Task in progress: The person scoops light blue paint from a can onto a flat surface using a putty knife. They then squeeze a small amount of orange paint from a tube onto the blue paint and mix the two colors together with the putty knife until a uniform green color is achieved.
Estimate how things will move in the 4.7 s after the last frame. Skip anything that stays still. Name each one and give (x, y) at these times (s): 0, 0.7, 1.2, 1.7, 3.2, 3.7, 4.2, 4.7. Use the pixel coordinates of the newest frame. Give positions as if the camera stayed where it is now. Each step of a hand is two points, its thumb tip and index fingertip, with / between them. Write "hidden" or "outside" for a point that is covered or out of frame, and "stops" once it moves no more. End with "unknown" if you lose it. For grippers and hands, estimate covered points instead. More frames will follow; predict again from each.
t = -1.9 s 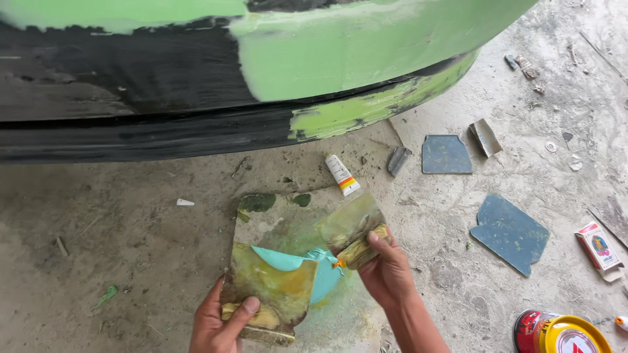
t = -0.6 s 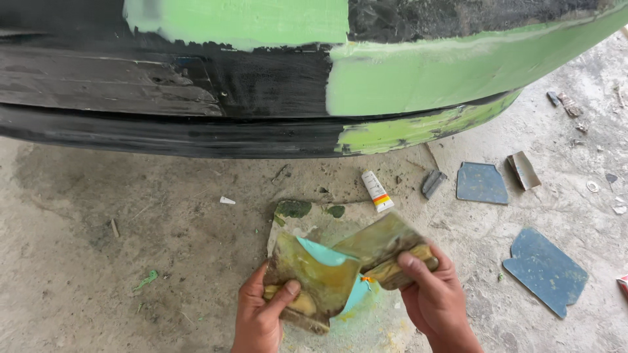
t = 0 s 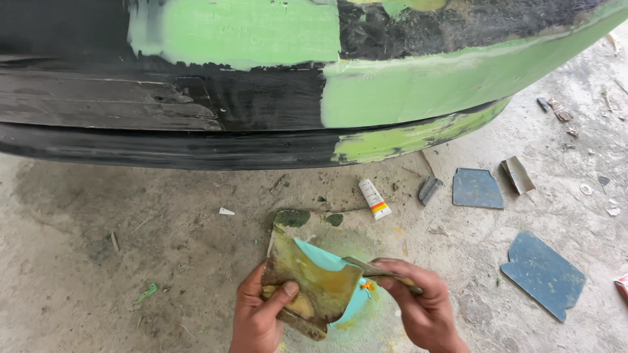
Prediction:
wide yellow-stained putty knife: (310, 284) (359, 288) (356, 285) (352, 283) (306, 260) (325, 269) (330, 270) (333, 284)
smaller wood-handled putty knife: (381, 273) (431, 299) (421, 292) (386, 248) (401, 253) (379, 254) (374, 256) (367, 258)
left hand: (292, 286)/(287, 263) (346, 289)/(356, 263) (339, 291)/(346, 262) (334, 295)/(335, 264) (295, 273)/(286, 250) (318, 288)/(301, 259) (330, 288)/(319, 256) (341, 297)/(337, 258)
right hand: (386, 288)/(377, 284) (404, 283)/(386, 270) (392, 275)/(376, 268) (392, 250)/(388, 238) (410, 259)/(417, 247) (385, 252)/(391, 242) (378, 253)/(382, 243) (369, 256)/(372, 244)

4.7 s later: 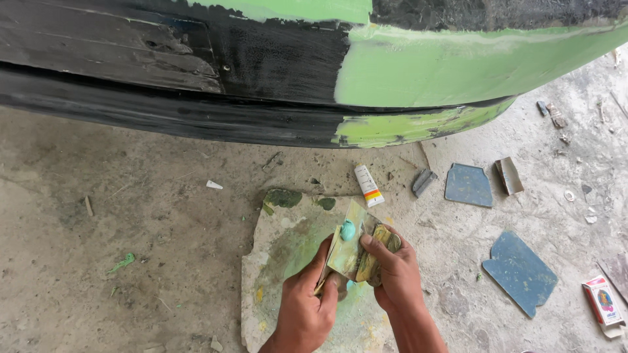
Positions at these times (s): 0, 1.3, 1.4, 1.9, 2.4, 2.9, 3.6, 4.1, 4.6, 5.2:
wide yellow-stained putty knife: (326, 270) (308, 308) (308, 315) (304, 308) (264, 288) (250, 278) (247, 280) (240, 278) (245, 273) (253, 282)
smaller wood-handled putty knife: (361, 245) (356, 238) (348, 254) (370, 239) (396, 245) (379, 294) (346, 272) (333, 278) (331, 271) (333, 302)
left hand: (333, 283)/(332, 243) (313, 298)/(322, 311) (318, 302)/(326, 313) (308, 319)/(319, 324) (253, 278)/(270, 291) (237, 273)/(250, 275) (232, 277)/(249, 270) (223, 276)/(243, 264) (230, 273)/(250, 260) (237, 274)/(258, 261)
right hand: (364, 244)/(367, 231) (362, 237)/(365, 224) (351, 248)/(353, 238) (376, 242)/(377, 228) (406, 254)/(404, 245) (384, 297)/(389, 300) (349, 280)/(348, 277) (337, 300)/(322, 294) (338, 300)/(322, 291) (339, 309)/(326, 303)

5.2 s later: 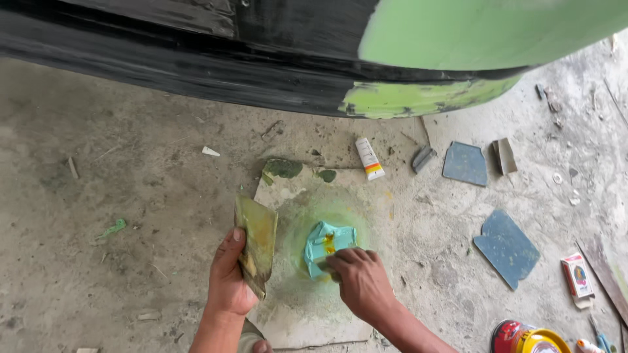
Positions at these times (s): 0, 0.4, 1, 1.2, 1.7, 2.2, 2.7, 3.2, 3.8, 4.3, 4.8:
wide yellow-stained putty knife: (257, 242) (261, 239) (254, 237) (250, 237) (254, 229) (262, 227) (250, 235) (256, 236) (258, 233) (261, 231) (256, 236)
smaller wood-handled putty knife: (334, 265) (333, 256) (319, 247) (314, 240) (340, 235) (314, 252) (330, 257) (329, 253) (326, 242) (329, 240) (337, 273)
right hand: (340, 272)/(326, 266) (341, 274)/(326, 266) (325, 265)/(316, 260) (318, 258)/(314, 255) (355, 254)/(345, 244) (309, 253)/(315, 252) (339, 280)/(318, 263) (334, 269)/(318, 261) (332, 263)/(320, 254) (336, 267)/(322, 258) (350, 296)/(331, 281)

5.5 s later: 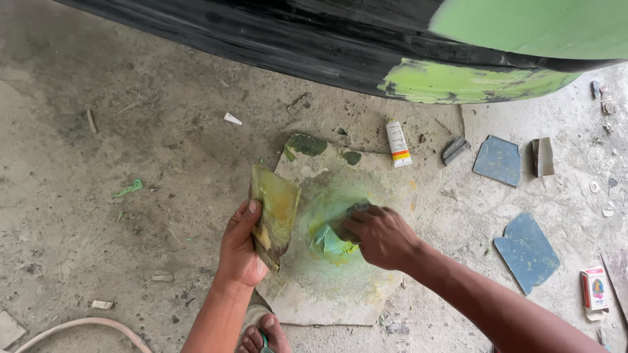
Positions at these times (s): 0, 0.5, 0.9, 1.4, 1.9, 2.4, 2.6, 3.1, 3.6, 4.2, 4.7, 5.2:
wide yellow-stained putty knife: (275, 214) (278, 210) (284, 213) (283, 218) (284, 219) (289, 217) (285, 225) (281, 215) (276, 215) (279, 219) (272, 221) (278, 220)
smaller wood-handled putty knife: (351, 220) (355, 246) (332, 232) (347, 240) (353, 240) (351, 235) (357, 253) (336, 236) (355, 220) (357, 228) (359, 245) (361, 239)
left hand: (258, 208)/(269, 203) (262, 206)/(274, 200) (266, 212)/(282, 201) (266, 217)/(281, 205) (266, 219)/(284, 206) (271, 218)/(291, 211) (264, 217)/(282, 203) (262, 215)/(280, 199) (260, 210)/(270, 204) (262, 213)/(278, 201) (260, 211)/(275, 215) unknown
right hand: (358, 244)/(348, 236) (351, 257)/(349, 249) (342, 236)/(341, 235) (353, 264)/(340, 257) (353, 258)/(339, 252) (357, 262)/(339, 253) (357, 267)/(340, 255) (343, 273)/(326, 258) (365, 240)/(352, 228) (360, 237)/(343, 226) (357, 263)/(346, 251) (353, 261)/(351, 249)

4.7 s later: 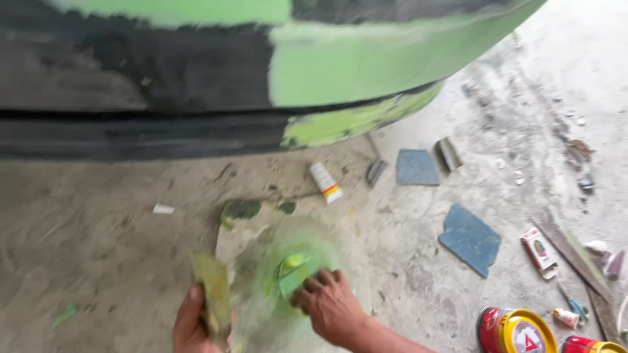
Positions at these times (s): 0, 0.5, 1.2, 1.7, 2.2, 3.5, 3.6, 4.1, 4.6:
smaller wood-handled putty knife: (306, 286) (307, 280) (305, 282) (282, 286) (294, 260) (298, 280) (296, 277) (310, 297) (281, 262)
right hand: (309, 305)/(296, 297) (305, 305)/(301, 293) (309, 305)/(294, 299) (292, 313)/(280, 308) (306, 264)/(293, 269) (308, 303)/(293, 289) (306, 296)/(293, 292) (327, 332)/(303, 310) (298, 286)/(284, 286)

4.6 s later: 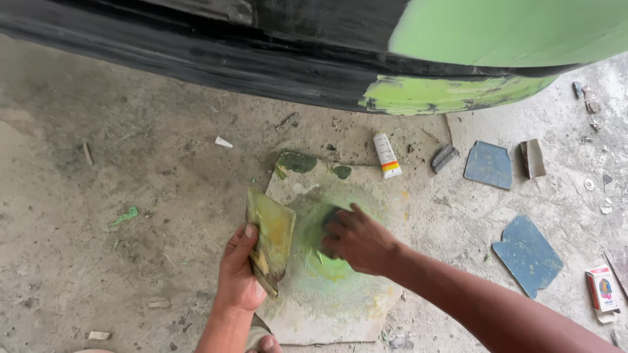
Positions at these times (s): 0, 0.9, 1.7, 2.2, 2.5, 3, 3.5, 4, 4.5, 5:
smaller wood-handled putty knife: (332, 227) (341, 253) (345, 266) (322, 242) (346, 236) (338, 247) (346, 255) (343, 262) (339, 262) (348, 237)
right hand: (343, 256)/(329, 251) (355, 275)/(331, 261) (359, 301)/(337, 271) (337, 263)/(328, 259) (355, 252)/(348, 246) (337, 253)/(340, 245) (349, 278)/(331, 268) (344, 282)/(333, 269) (345, 293)/(330, 276) (359, 251)/(344, 241)

